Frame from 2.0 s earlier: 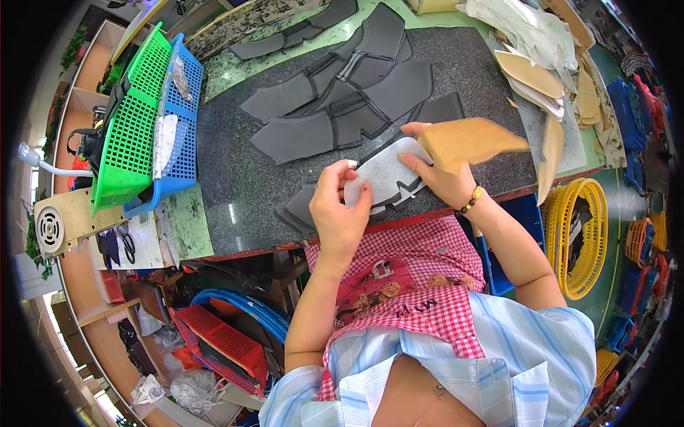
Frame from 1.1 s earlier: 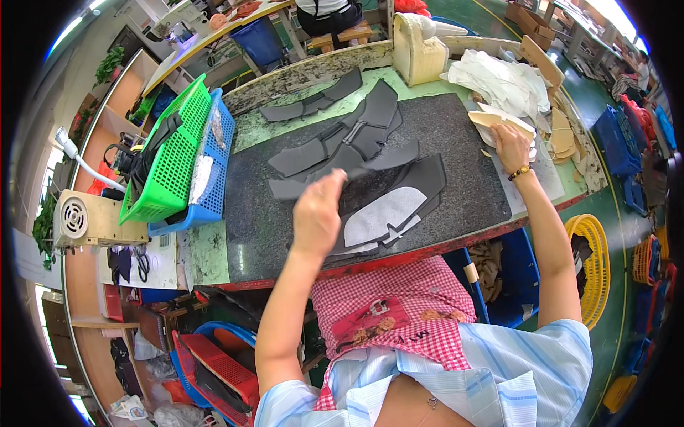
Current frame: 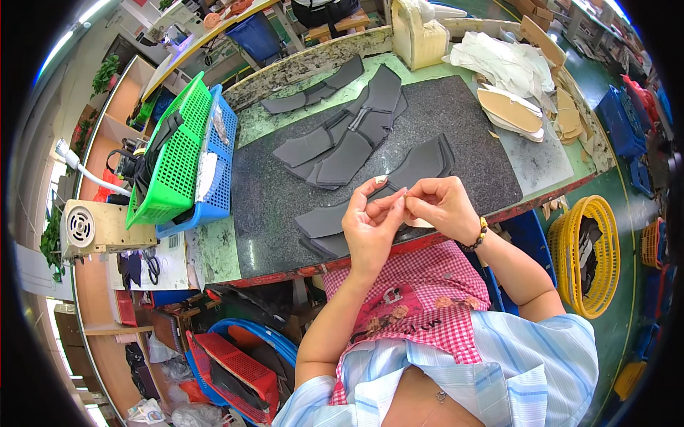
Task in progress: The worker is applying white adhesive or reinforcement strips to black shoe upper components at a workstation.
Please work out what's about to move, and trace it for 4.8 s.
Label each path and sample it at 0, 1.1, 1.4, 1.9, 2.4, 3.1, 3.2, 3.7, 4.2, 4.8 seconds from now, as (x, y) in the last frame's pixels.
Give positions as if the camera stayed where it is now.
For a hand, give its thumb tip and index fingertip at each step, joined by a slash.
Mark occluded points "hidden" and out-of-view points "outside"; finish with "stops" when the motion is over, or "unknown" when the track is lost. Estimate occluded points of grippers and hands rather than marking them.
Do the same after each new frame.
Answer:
white notched adhesive strip: (415, 216) (383, 197) (380, 202) (380, 198) hidden hidden hidden hidden hidden hidden
white notched adhesive strip: hidden (499, 108) (499, 108) (503, 106) (484, 131) (421, 186) (424, 189) (411, 212) (424, 206) (427, 215)
black shoe upper piece: (361, 128) (361, 128) (361, 128) (366, 121) (383, 194) stops
tan backing paper: hidden (460, 167) (459, 173) (547, 188) hidden hidden hidden hidden hidden hidden
left hand: (400, 201)/(381, 178) (360, 212)/(337, 200) (357, 215)/(352, 189) (364, 152)/(366, 131) (379, 228)/(379, 210) (386, 181)/(371, 160) (386, 183)/(370, 159) (400, 207)/(391, 175) (410, 220)/(395, 181) (414, 205)/(399, 175)
right hand: (410, 205)/(411, 206) (401, 187)/(403, 163) (401, 188)/(399, 165) (505, 132)/(505, 114) (487, 137)/(492, 137) (458, 195)/(452, 157) (461, 198)/(446, 163) (411, 209)/(409, 201) (424, 219)/(420, 210) (425, 220)/(425, 218)

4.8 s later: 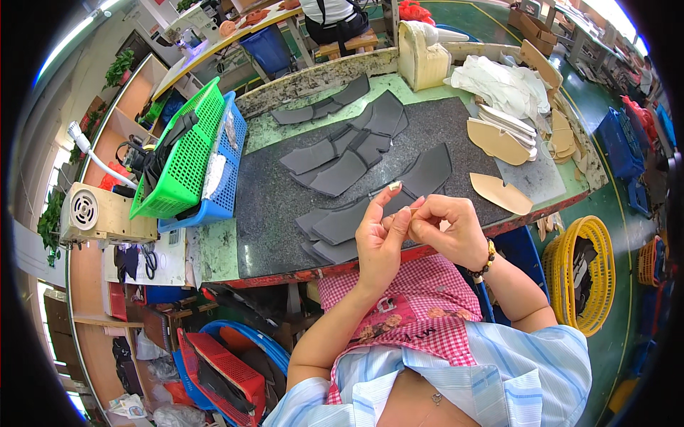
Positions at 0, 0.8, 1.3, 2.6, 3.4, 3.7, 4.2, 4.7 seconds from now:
white notched adhesive strip: (419, 217) (419, 219) (417, 211) (426, 229) (434, 229) (398, 198) (394, 199) (389, 202)
left hand: (409, 212)/(396, 185) (411, 217)/(408, 196) (377, 195)/(368, 183) (409, 208)/(404, 180) (405, 280)/(393, 223) (382, 207)/(359, 183) (372, 207)/(356, 185) (353, 182)/(359, 160)
right hand: (418, 226)/(419, 225) (420, 228)/(423, 232) (456, 224)/(461, 229) (433, 230)/(436, 208) (444, 217)/(436, 208) (408, 194)/(415, 186) (394, 240)/(388, 192) (486, 188)/(489, 179)

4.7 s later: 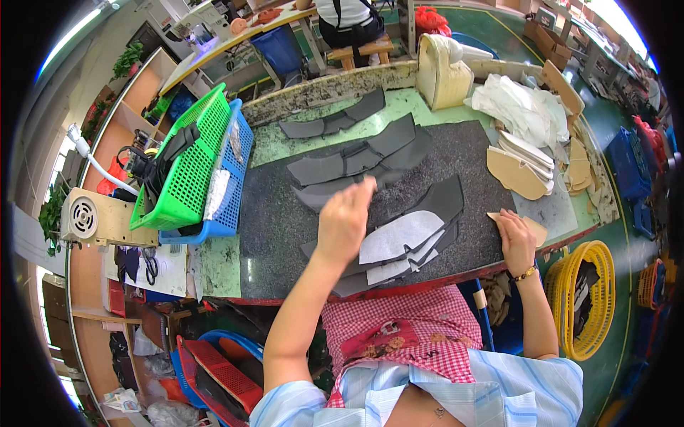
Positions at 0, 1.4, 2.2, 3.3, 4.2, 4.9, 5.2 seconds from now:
white notched adhesive strip: (519, 226) (434, 236) (403, 236) (405, 225) hidden hidden hidden
black shoe upper piece: (356, 158) (356, 158) (356, 158) (356, 158) (356, 158) (359, 158) (368, 170)
black shoe upper piece: (369, 177) (388, 231) (388, 231) (388, 231) (171, 376) hidden hidden
left hand: (364, 211)/(372, 189) (415, 229)/(408, 210) (370, 242)/(353, 215) (375, 231)/(362, 203) (197, 387)/(177, 385) (354, 194)/(355, 160) (361, 195)/(371, 173)
right hand: (499, 222)/(504, 212) (437, 265)/(437, 261) (412, 224)/(414, 217) (435, 222)/(445, 207) (380, 295)/(375, 290) (493, 181)/(508, 157) (501, 197)/(505, 190)

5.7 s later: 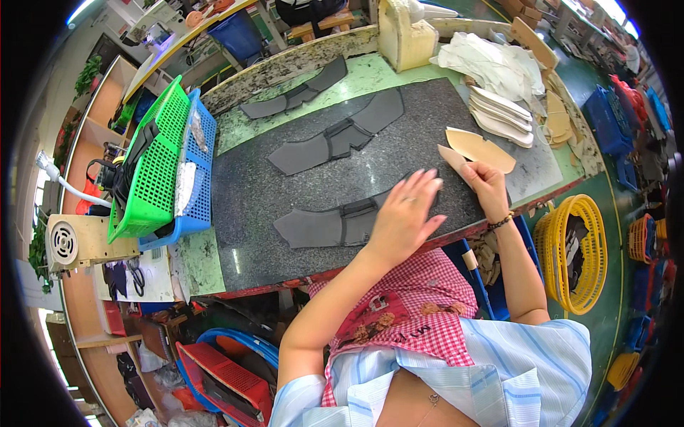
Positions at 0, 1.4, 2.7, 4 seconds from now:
white notched adhesive strip: (457, 162) (423, 197) (415, 216) (396, 228)
left hand: (444, 216)/(438, 178) (369, 184)/(357, 170) (377, 206)/(357, 182) (364, 278)/(339, 239)
right hand: (464, 168)/(462, 172) (433, 219)/(435, 221) (432, 202)/(420, 198) (399, 247)/(380, 218)

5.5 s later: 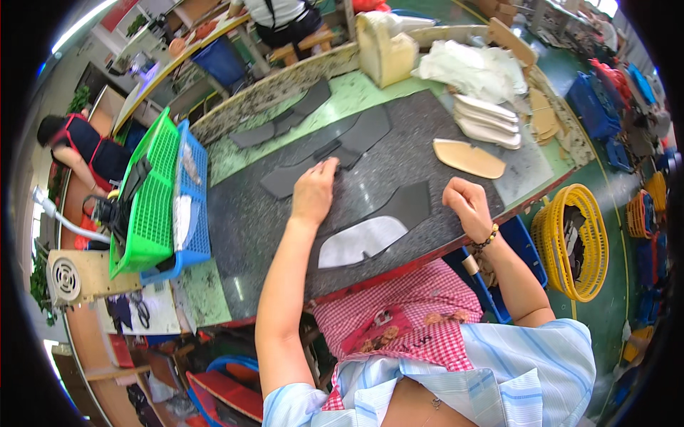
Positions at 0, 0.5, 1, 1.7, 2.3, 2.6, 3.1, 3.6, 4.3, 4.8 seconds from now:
white notched adhesive strip: (469, 158) (454, 156) (450, 181) (433, 207) (406, 231) (426, 266) (379, 248) (360, 247) (374, 246) (375, 248)
black shoe upper piece: (333, 156) (370, 235) (367, 244) stops
tan backing paper: hidden hidden hidden hidden (443, 257) (503, 245) hidden hidden hidden hidden
left hand: (327, 175)/(335, 153) (379, 259)/(370, 235) (466, 208)/(450, 174) (414, 202)/(416, 177) (387, 188)/(391, 201) (410, 294)/(421, 283) (363, 267)/(320, 220) (354, 260)/(330, 228) (387, 230)/(368, 209) (385, 232)/(367, 206)
right hand: (450, 197)/(452, 206) (460, 161)/(464, 160) (528, 148)/(531, 150) (424, 207)/(419, 206) (452, 301)/(451, 297) (458, 260)/(414, 253) (406, 230)/(399, 211) (389, 242)/(389, 223) (406, 231)/(404, 222) (391, 227)/(394, 227)

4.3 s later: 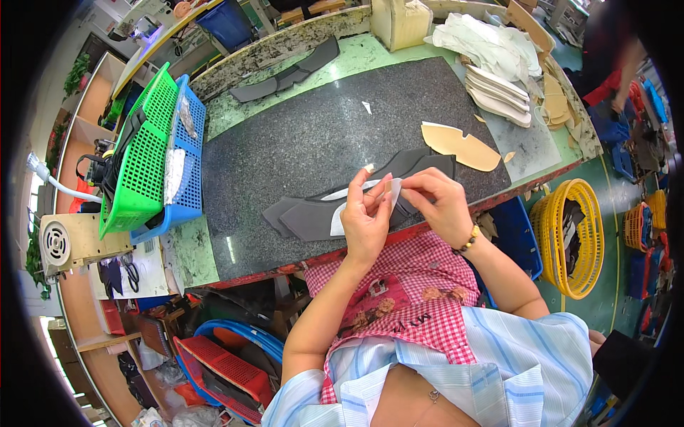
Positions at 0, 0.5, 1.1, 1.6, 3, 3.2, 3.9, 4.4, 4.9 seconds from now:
white notched adhesive strip: (374, 203) (376, 204) (374, 211) (329, 208) stops
white notched adhesive strip: (461, 146) (461, 146) (461, 146) (461, 146) (396, 141) (378, 135) (405, 167) (416, 172) (436, 243)
left hand: (388, 192)/(369, 168) (385, 193)/(368, 165) (386, 192)/(374, 160) (375, 166)/(367, 147) (387, 151)/(360, 125) (352, 141)/(321, 117) (393, 170)/(370, 140) (408, 177)/(394, 151) (422, 258)/(436, 249)
right hand: (408, 194)/(406, 184) (393, 189)/(396, 189) (396, 194)/(399, 193) (461, 248)/(466, 235) (417, 168)/(410, 154) (434, 134)/(432, 116) (410, 177)/(411, 179) (421, 188)/(423, 186) (466, 257)/(426, 247)

